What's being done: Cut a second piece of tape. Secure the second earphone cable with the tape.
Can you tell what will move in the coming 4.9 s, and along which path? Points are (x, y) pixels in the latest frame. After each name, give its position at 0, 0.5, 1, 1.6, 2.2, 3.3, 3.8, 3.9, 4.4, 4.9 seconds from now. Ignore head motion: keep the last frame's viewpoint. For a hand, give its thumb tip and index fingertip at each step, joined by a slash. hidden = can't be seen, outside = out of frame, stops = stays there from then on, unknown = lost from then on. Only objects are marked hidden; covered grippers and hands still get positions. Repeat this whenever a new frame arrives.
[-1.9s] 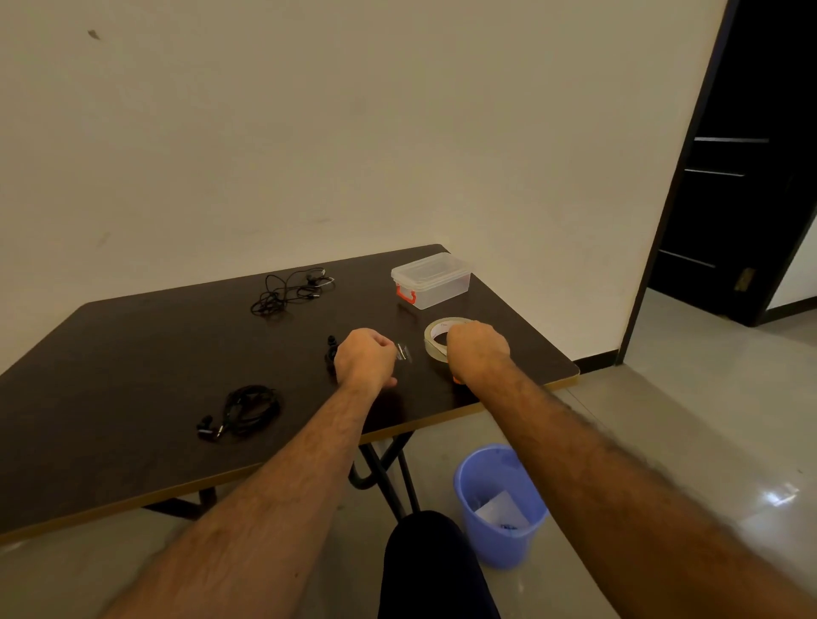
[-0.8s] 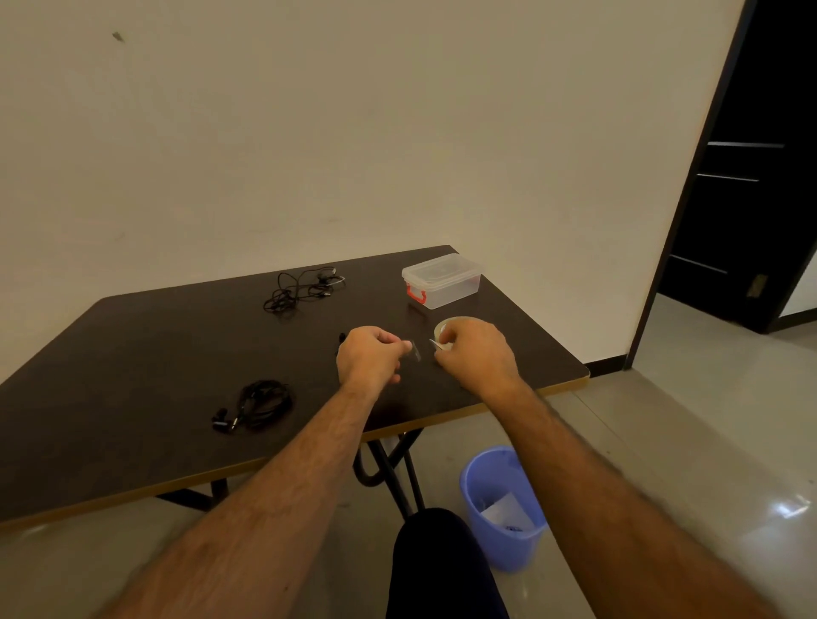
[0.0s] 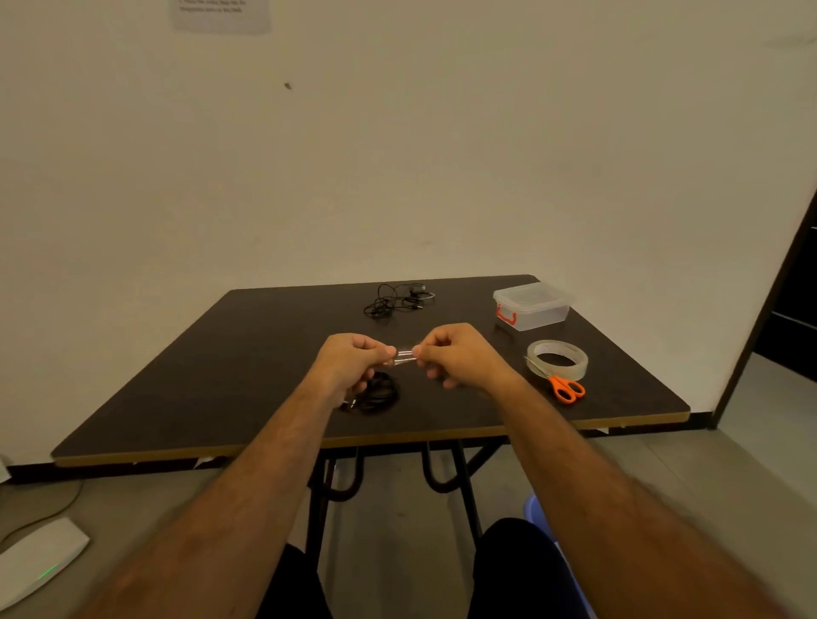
piece of clear tape: (405, 356) (412, 341) (426, 368) (426, 370) (425, 369) (380, 301) (378, 292) (379, 291) (395, 277) (396, 267)
coiled black earphones: (375, 393) (375, 393) (375, 393) (378, 391) (373, 378) (388, 376) (397, 376) (395, 375) (397, 364) (399, 350)
left hand: (391, 351)/(391, 357) (356, 348)/(356, 345) (369, 408)/(376, 379) (377, 399)/(378, 393) (366, 363)/(363, 382) (377, 342)/(381, 365) (396, 329)/(425, 351) (396, 328)/(427, 345) (386, 334)/(395, 362) (376, 316)/(382, 349)
right hand: (415, 347)/(417, 357) (422, 343)/(417, 350) (435, 368)/(429, 375) (435, 368)/(429, 376) (435, 369)/(429, 376) (385, 300)/(386, 316) (398, 279)/(397, 291) (396, 277)/(396, 288) (413, 270)/(410, 278) (410, 262)/(408, 274)

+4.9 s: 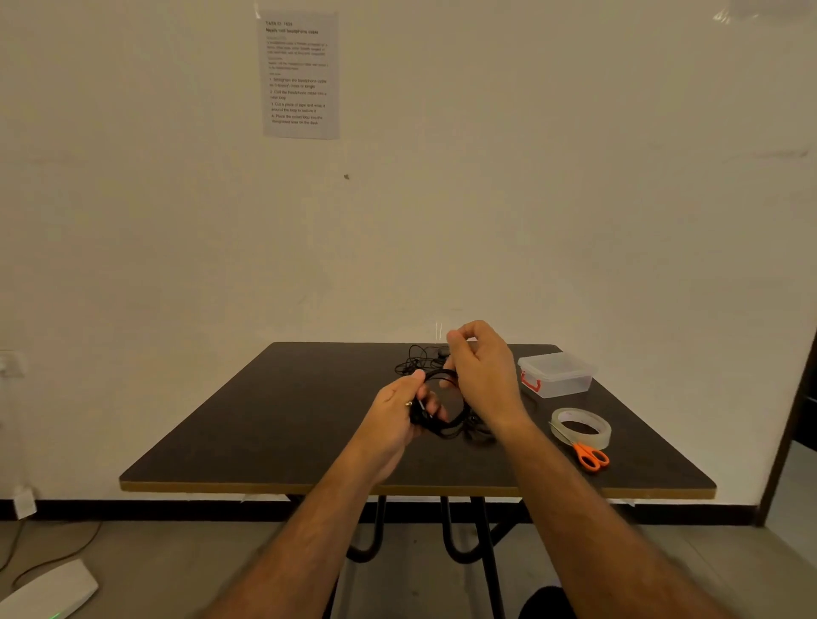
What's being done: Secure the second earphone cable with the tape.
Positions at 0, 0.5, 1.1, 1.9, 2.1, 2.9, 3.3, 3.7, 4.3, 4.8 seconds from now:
piece of clear tape: (440, 332) (449, 396) (450, 378) (455, 377) (456, 376) (477, 385) (471, 379) (463, 379) (464, 385) (454, 390)
coiled black earphones: (440, 402) (446, 406) (451, 407) (450, 408) (450, 408) (463, 420) (455, 403) (457, 406) (460, 413) (447, 417)
left hand: (422, 372)/(427, 401) (438, 358)/(443, 393) (444, 358)/(444, 391) (449, 358)/(455, 391) (445, 362)/(448, 392) (470, 380)/(475, 395) (463, 369)/(466, 384) (459, 368)/(457, 380) (459, 374)/(461, 387) (445, 371)/(450, 393)
right hand: (453, 328)/(450, 338) (453, 383)/(469, 380) (447, 375)/(464, 368) (451, 376)/(465, 372) (449, 381)/(464, 372) (481, 374)/(482, 393) (460, 370)/(452, 385) (454, 378)/(459, 396) (455, 382)/(448, 402) (461, 396)/(445, 372)

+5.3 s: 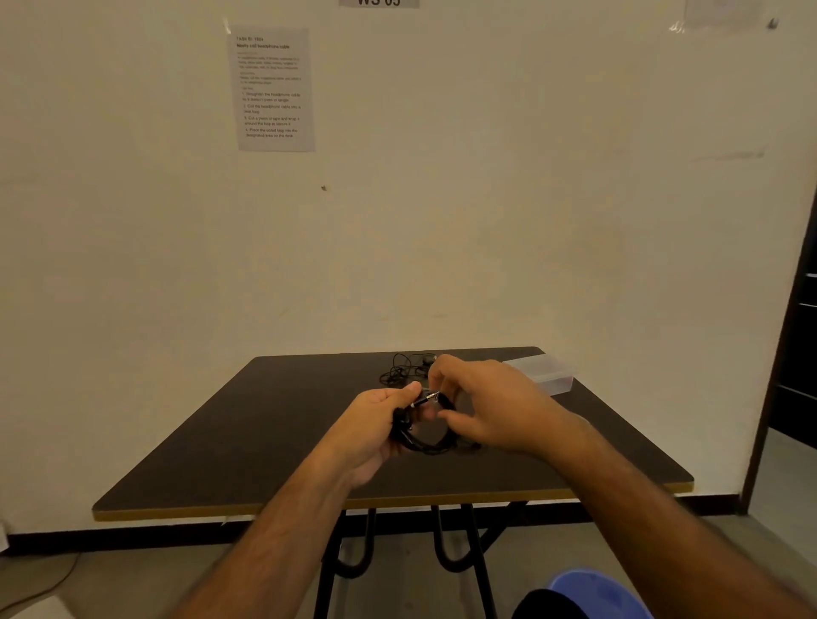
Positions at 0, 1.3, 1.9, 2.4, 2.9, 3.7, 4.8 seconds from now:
piece of clear tape: (431, 397) (438, 391) (447, 405) (454, 403) (450, 405) (441, 397) (417, 405)
coiled black earphones: (425, 424) (433, 434) (443, 443) (443, 442) (442, 440) (435, 431) (423, 429)
left hand: (420, 383)/(438, 406) (427, 383)/(442, 405) (442, 400)/(453, 411) (444, 402)/(450, 417) (445, 400)/(449, 411) (435, 393)/(441, 397) (404, 402)/(412, 393)
right hand: (434, 412)/(427, 384) (437, 384)/(444, 396) (441, 394)/(437, 401) (447, 373)/(444, 387) (443, 405)/(436, 404) (435, 397)/(436, 402) (423, 406)/(424, 410)

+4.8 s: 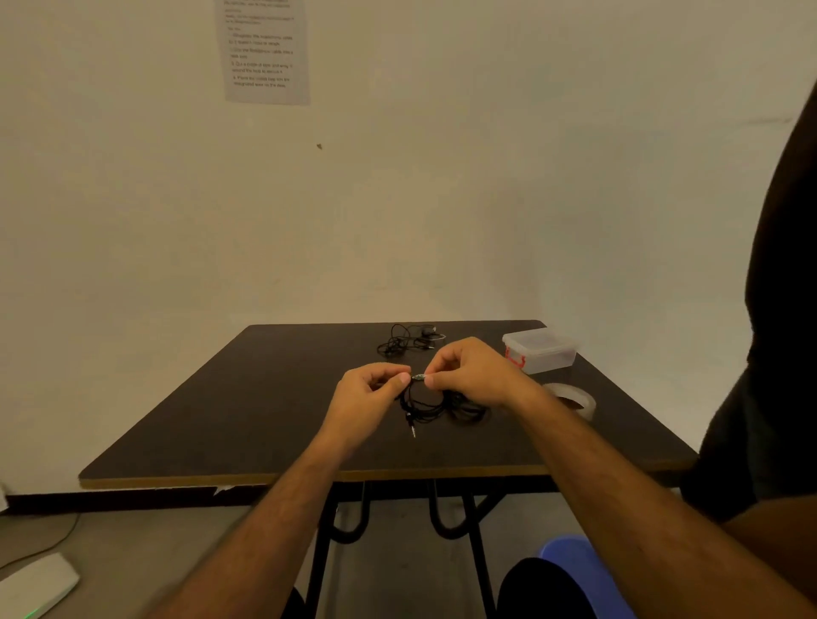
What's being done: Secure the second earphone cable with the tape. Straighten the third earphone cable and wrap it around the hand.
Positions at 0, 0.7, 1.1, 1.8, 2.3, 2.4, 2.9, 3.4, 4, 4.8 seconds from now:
piece of clear tape: (417, 378) (418, 419) (418, 438) stops
coiled black earphones: (424, 402) (411, 423) (412, 430) stops
long black earphone cable: (410, 340) (410, 340) (410, 340) (411, 335) (408, 347) (407, 348) (388, 300) (392, 254) (447, 225) (459, 213)
left hand: (405, 374)/(413, 365) (398, 387)/(403, 381) (404, 362)/(405, 354) (400, 348)/(390, 330) (395, 349)/(393, 354) (390, 345)/(389, 353) (351, 291)/(351, 301) (300, 230)/(308, 235) (476, 159)/(486, 173) (378, 263)/(386, 259)
right hand: (424, 378)/(426, 382) (428, 422)/(416, 415) (420, 372)/(417, 361) (435, 341)/(432, 329) (426, 353)/(427, 354) (427, 355)/(427, 357) (444, 282)/(438, 281) (506, 276)/(519, 263) (478, 206)/(470, 205) (484, 92)/(503, 130)

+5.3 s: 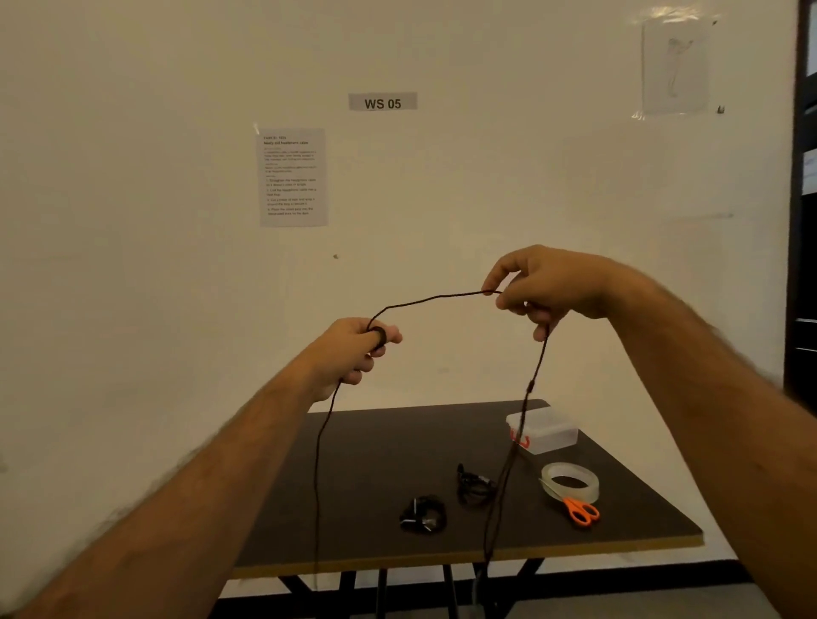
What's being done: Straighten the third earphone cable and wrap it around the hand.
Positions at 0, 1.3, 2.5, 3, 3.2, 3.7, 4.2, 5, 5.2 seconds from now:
long black earphone cable: (437, 299) (439, 318) (436, 386) (433, 348) (442, 332) (455, 359) (445, 362) (453, 335) (457, 359)
left hand: (390, 330)/(398, 342) (418, 347)/(430, 360) (444, 384)/(435, 396) (420, 329)/(449, 338) (428, 347)/(442, 365) (448, 364)/(454, 390) (425, 364)/(431, 388) (410, 361)/(415, 378) (440, 354)/(457, 378)
right hand: (497, 301)/(486, 298) (468, 293)/(467, 304) (428, 361)/(429, 374) (442, 331)/(438, 333) (459, 306)/(454, 306) (449, 367)/(443, 355) (459, 373)/(451, 352) (494, 335)/(487, 325) (453, 379)/(447, 362)

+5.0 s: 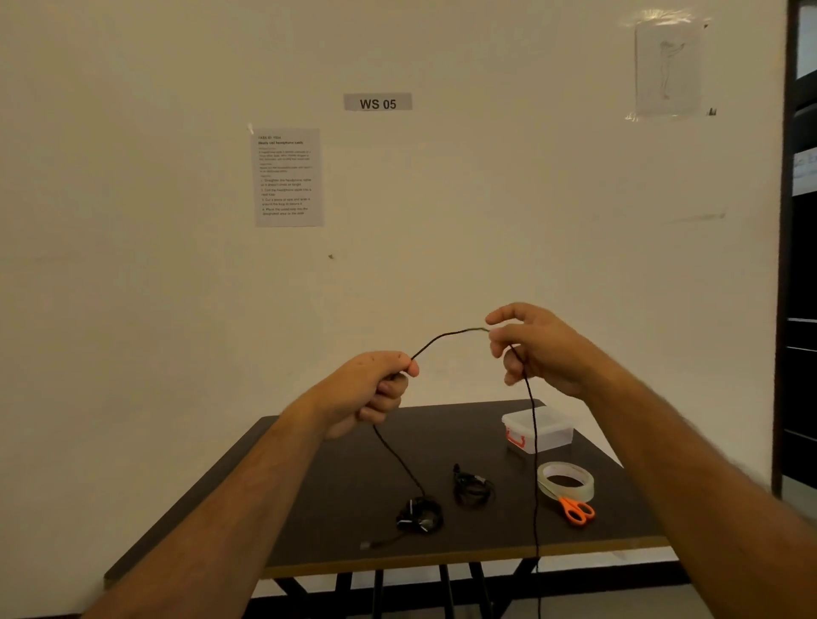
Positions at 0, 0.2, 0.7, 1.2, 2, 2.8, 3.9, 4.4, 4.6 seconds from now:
long black earphone cable: (448, 334) (452, 358) (457, 390) (452, 390) (456, 427) (420, 505) (451, 460) (434, 459) (422, 471)
left hand: (405, 361)/(411, 378) (435, 353)/(452, 378) (450, 377)/(452, 401) (444, 384)/(442, 412) (469, 406)/(477, 438) (430, 424)/(448, 413) (450, 471)/(460, 515) (433, 420)/(445, 454) (428, 413)/(445, 439)
right hand: (489, 334)/(482, 325) (448, 379)/(442, 361) (449, 391)/(440, 372) (449, 404)/(435, 381) (445, 406)/(444, 413) (429, 588)/(409, 592) (454, 413)/(448, 424) (437, 451)/(429, 471) (420, 503)/(431, 536)

